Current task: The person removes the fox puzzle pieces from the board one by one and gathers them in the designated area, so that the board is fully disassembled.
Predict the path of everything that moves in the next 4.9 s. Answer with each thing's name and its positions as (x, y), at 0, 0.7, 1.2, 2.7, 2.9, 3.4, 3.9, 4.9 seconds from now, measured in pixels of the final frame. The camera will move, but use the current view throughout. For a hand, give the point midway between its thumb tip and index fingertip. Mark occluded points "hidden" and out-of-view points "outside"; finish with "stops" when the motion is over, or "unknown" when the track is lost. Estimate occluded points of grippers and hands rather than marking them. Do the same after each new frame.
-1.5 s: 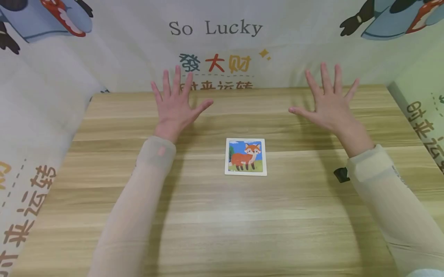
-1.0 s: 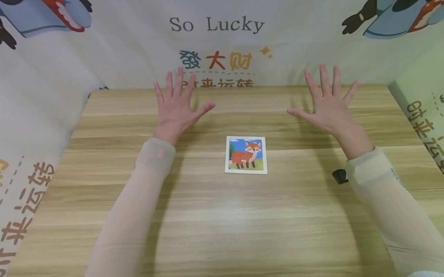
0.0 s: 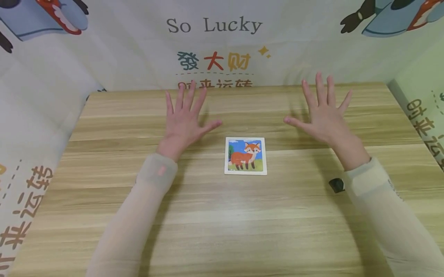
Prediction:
left hand: (209, 106) (214, 121) unknown
right hand: (283, 102) (281, 107) (276, 111) (252, 116) (248, 117) (241, 119) (232, 137) (229, 140)

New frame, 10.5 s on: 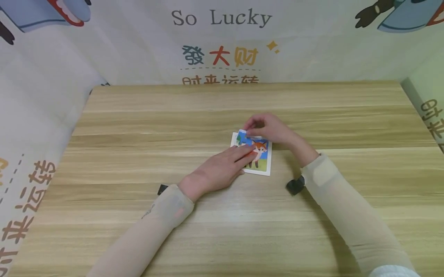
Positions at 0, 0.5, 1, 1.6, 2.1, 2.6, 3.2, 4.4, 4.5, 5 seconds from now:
sky and tree puzzle piece: (243, 136) (254, 124) (269, 118) (282, 117) (290, 118) (291, 122) stops
left hand: (243, 161) (243, 161) (245, 163) (250, 165) (255, 163) (257, 162) (257, 161) stops
right hand: (239, 133) (249, 120) (264, 115) (277, 114) (284, 115) (283, 119) (283, 115) (234, 133) stops

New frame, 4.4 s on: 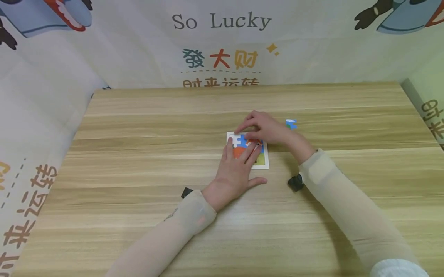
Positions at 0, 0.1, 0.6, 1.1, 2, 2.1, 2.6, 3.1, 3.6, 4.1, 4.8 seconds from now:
sky and fox ear puzzle piece: (245, 140) (245, 140) (245, 140) (244, 139) (245, 139) (245, 139) (245, 140) (245, 140) (245, 140) (245, 140) (261, 116)
right hand: (235, 135) (235, 136) (235, 137) (234, 137) (234, 137) (234, 138) (234, 135) (236, 135) (236, 135) (236, 135) (251, 113)

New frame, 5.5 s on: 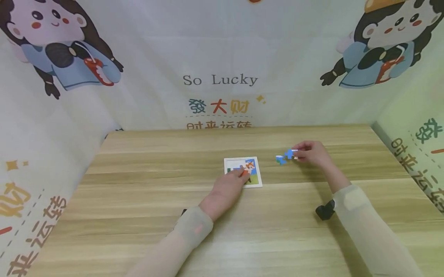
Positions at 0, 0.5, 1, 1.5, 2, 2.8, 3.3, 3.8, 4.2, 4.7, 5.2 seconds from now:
fox face puzzle piece: (250, 164) (250, 164) (250, 164) (250, 164) (250, 164) (248, 163) (249, 163) (253, 159) (270, 154) (291, 153) (303, 154)
right hand: (283, 151) (284, 155) (264, 149) (242, 160) (240, 160) (240, 160) (239, 159) (246, 154) (259, 147) (280, 146) (291, 147)

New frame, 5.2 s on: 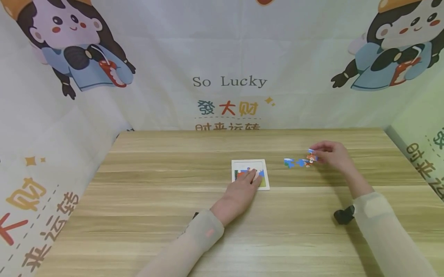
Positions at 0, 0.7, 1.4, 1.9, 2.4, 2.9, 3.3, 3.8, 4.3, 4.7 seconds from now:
fox face puzzle piece: (312, 156) (324, 164) stops
left hand: (248, 178) (252, 181) (251, 179) (252, 179) (255, 183) (257, 189) (258, 191) (256, 191) (250, 185) (250, 186)
right hand: (300, 150) (310, 157) (311, 159) (290, 154) (255, 154) (235, 163) (234, 167) (233, 165) (235, 159) (235, 159)

